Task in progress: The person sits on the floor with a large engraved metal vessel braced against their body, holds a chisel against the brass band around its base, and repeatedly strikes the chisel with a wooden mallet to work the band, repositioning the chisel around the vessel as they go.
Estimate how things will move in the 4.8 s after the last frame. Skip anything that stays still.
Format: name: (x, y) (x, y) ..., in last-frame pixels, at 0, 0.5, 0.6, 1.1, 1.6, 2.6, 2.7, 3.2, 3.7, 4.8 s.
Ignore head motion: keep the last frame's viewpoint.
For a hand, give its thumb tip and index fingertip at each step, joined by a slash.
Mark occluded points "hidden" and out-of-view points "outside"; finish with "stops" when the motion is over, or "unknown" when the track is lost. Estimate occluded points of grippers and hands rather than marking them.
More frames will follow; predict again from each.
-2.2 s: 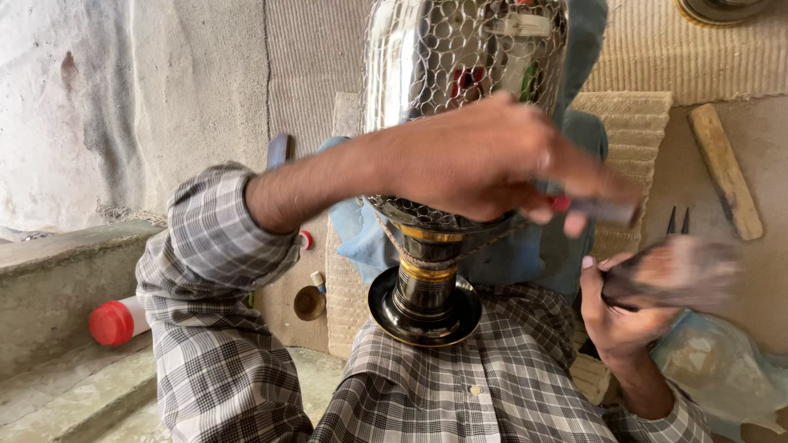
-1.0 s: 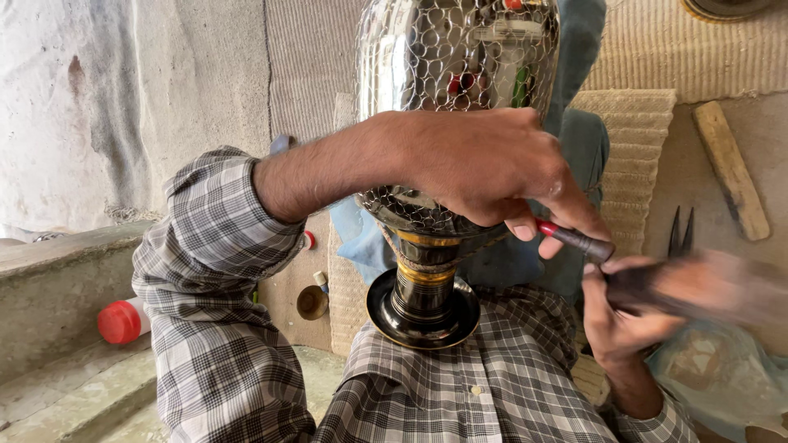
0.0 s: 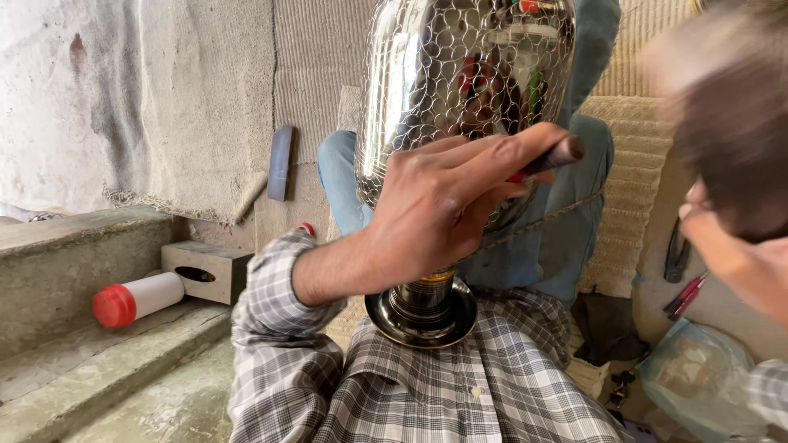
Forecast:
red and steel chisel: (539, 162) (472, 165) (462, 159) (456, 172) (439, 162) (551, 175) (553, 184) (501, 152) (519, 154) (543, 178)
dark wooden mallet: (733, 135) (625, 116) (623, 71) (709, 36) (595, 64) (722, 144) (759, 233) (754, 99) (705, 114) (673, 171)
left hand: (510, 176)/(547, 132) (478, 174)/(471, 141) (471, 176)/(455, 140) (478, 182)/(449, 152) (464, 176)/(431, 149) (518, 200)/(574, 154) (523, 206)/(586, 155) (494, 168)/(513, 124) (507, 183)/(520, 128) (520, 199)/(566, 144)
right hand: (689, 197)/(714, 153) (683, 127)/(661, 87) (724, 60)/(665, 71) (628, 92)/(594, 29) (675, 126)/(627, 56) (700, 217)/(733, 175) (695, 224)/(724, 214) (708, 188)/(716, 167) (719, 188)/(739, 164) (698, 224)/(719, 218)

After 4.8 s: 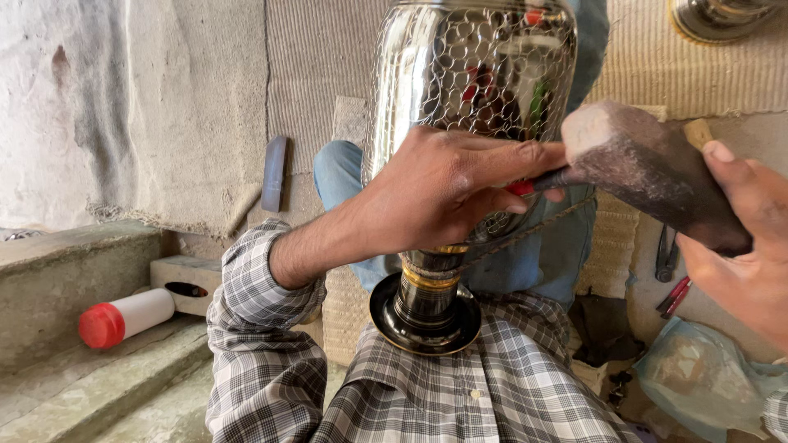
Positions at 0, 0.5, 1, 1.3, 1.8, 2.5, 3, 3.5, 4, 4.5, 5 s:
red and steel chisel: (542, 183) (466, 111) (550, 160) (551, 160) (565, 181) (557, 248) (572, 201) (571, 202) (515, 163) (481, 172) (572, 192)
dark wooden mallet: (659, 175) (733, 176) (649, 254) (720, 271) (720, 203) (632, 272) (675, 248) (668, 215) (694, 133) (700, 112) (722, 217)
left hand: (519, 205)/(563, 151) (479, 145)/(501, 105) (538, 190)/(566, 136) (537, 189)/(575, 131) (540, 208)/(600, 158) (531, 252)/(614, 260) (532, 218)/(613, 186) (545, 208)/(623, 187) (497, 177)/(513, 136) (486, 187)/(478, 154) (544, 207)/(618, 171)
right hand: (684, 225)/(704, 218) (639, 228)/(732, 167) (521, 256)/(596, 207) (645, 278)/(738, 256) (662, 267)/(697, 253) (591, 281)/(674, 299) (604, 268)/(701, 261) (646, 252)/(699, 232) (659, 198)/(678, 183) (606, 158)/(619, 103) (651, 255)/(722, 223)

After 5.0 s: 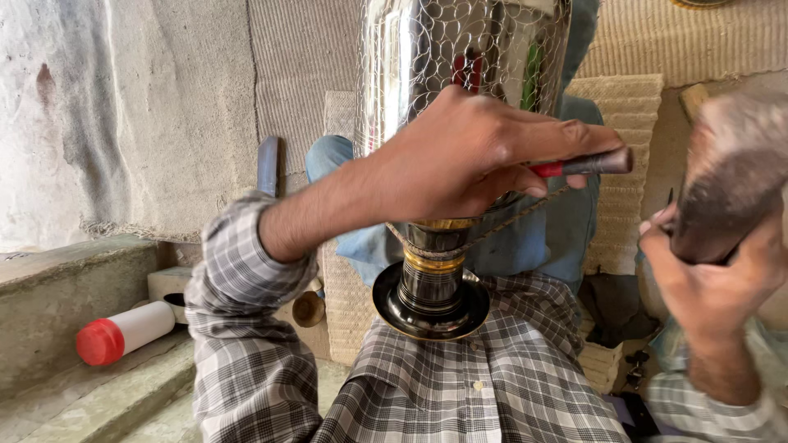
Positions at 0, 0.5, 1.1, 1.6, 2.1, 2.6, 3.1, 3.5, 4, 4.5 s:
red and steel chisel: (574, 165) (573, 195) (508, 115) (512, 136) (524, 145) (540, 155) (564, 163) (572, 182) (573, 211) (560, 229)
dark wooden mallet: (729, 182) (712, 252) (685, 306) (634, 175) (767, 239) (686, 136) (771, 171) (755, 228) (736, 273) (706, 293)
left hand: (545, 184)/(621, 137) (542, 211)/(629, 183) (507, 136)/(531, 90) (504, 164)/(509, 105) (511, 161)/(528, 127) (512, 160)/(531, 143) (538, 180)/(575, 136) (527, 194)/(580, 163) (515, 183)/(592, 193) (525, 224)/(597, 220)
right hand: (658, 229)/(730, 189) (631, 252)/(707, 216) (582, 261)/(716, 263) (539, 245)/(576, 226) (709, 238)/(729, 241) (707, 218)/(719, 226) (692, 216)/(713, 216) (688, 242)/(705, 244) (667, 261)/(689, 268) (626, 257)/(675, 239)

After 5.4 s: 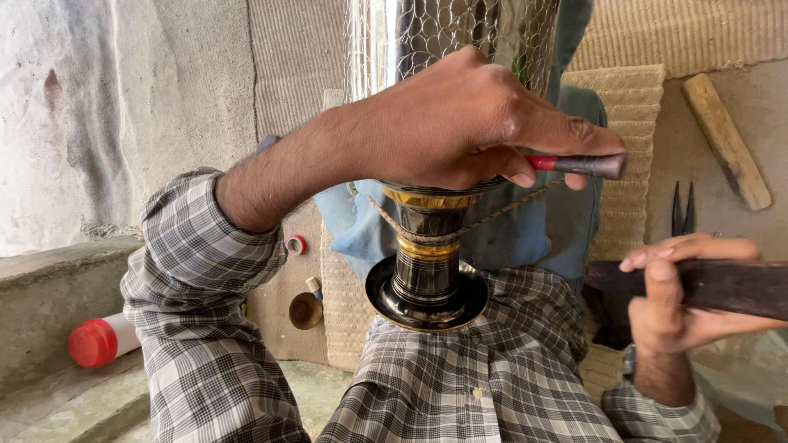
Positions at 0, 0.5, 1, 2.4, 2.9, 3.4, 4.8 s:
red and steel chisel: (569, 164) (550, 128) (496, 131) (579, 169) (567, 207) (575, 199) (411, 207)
dark wooden mallet: (708, 285) (755, 151) (683, 87) (729, 192) (645, 242) (715, 239) (595, 184)
left hand: (529, 184)/(620, 142) (517, 145)/(560, 102) (476, 147)/(492, 104) (542, 181)/(615, 145) (538, 208)/(617, 192) (542, 188)/(612, 180) (451, 174)/(425, 158)
right hand: (651, 255)/outside (698, 212)/(716, 213) (705, 162)/(720, 161) (651, 237)/(741, 196) (591, 245)/(666, 245) (623, 240)/(712, 232) (711, 224)/(676, 171)

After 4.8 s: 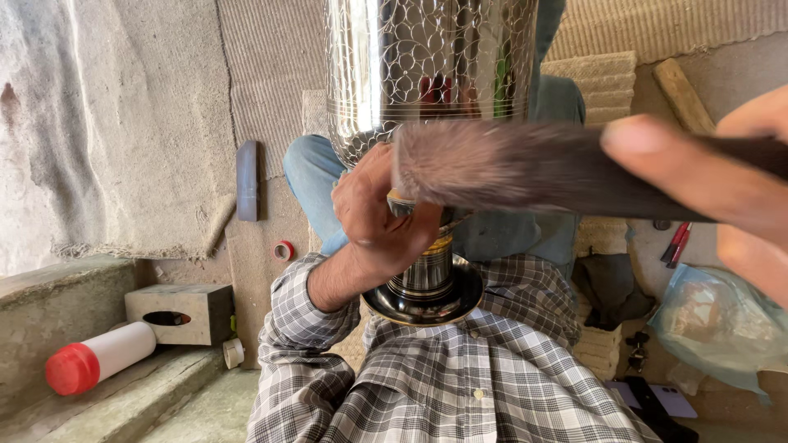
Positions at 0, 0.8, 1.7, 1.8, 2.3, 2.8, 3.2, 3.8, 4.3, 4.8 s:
red and steel chisel: (400, 203) (551, 176) (547, 194) (543, 202) (551, 197) (475, 156) hidden hidden hidden (413, 195)
dark wooden mallet: (579, 170) (719, 198) (649, 228) (659, 228) (648, 211) (659, 126) (545, 209) (531, 234) (581, 159) (576, 128)
left hand: (439, 168)/(412, 153) (490, 161)/(555, 154) (507, 201)/(581, 177) (510, 205)/(595, 204) (524, 190)/(585, 179) (446, 155)/(464, 139) (438, 177)/(416, 161) (452, 212)/(441, 175) (445, 162)/(451, 152) (446, 161)/(452, 142)
right hand: (691, 201)/(655, 151) (648, 215)/(669, 205) (584, 233)/(679, 223) (590, 235)/(686, 233) (618, 224)/(660, 216) (675, 194)/(677, 162) (676, 235)/(603, 199) (658, 222)/(592, 203) (683, 199)/(643, 138) (686, 189)/(645, 135)

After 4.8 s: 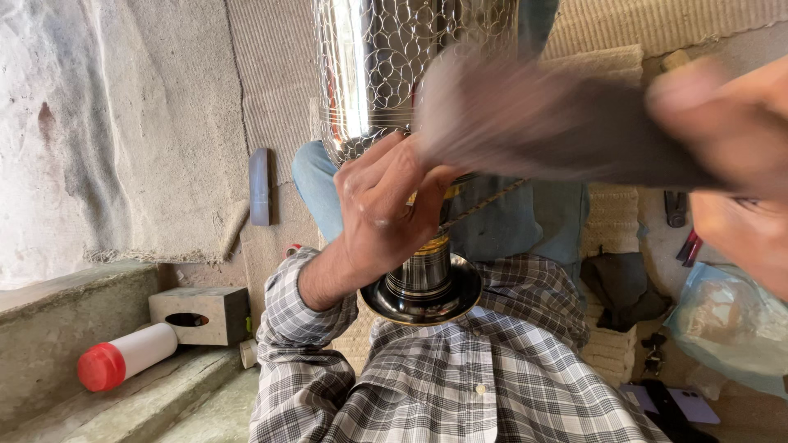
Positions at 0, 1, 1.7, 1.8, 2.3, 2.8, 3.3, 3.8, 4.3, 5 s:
red and steel chisel: (412, 197) (457, 153) (538, 171) (547, 181) (539, 217) (538, 140) (470, 147) hidden hidden hidden
dark wooden mallet: (579, 126) (602, 126) (736, 228) (700, 199) (684, 271) (682, 287) (629, 129) (561, 185) (561, 180) (613, 173)
left hand: (446, 162)/(449, 144) (463, 154)/(459, 127) (490, 174)/(538, 162) (504, 162)/(562, 158) (513, 205)/(566, 204) (514, 146)/(553, 131) (450, 151)/(469, 123) (445, 186)/(434, 166) (428, 177)/(415, 146) (450, 160)/(464, 141)
right hand: (696, 184)/(648, 130) (683, 167)/(664, 124) (681, 213)/(711, 186) (641, 217)/(692, 182) (590, 238)/(654, 230) (566, 240)/(617, 234) (556, 223)/(618, 169) (669, 240)/(648, 205) (643, 216)/(664, 221) (685, 216)/(679, 200)

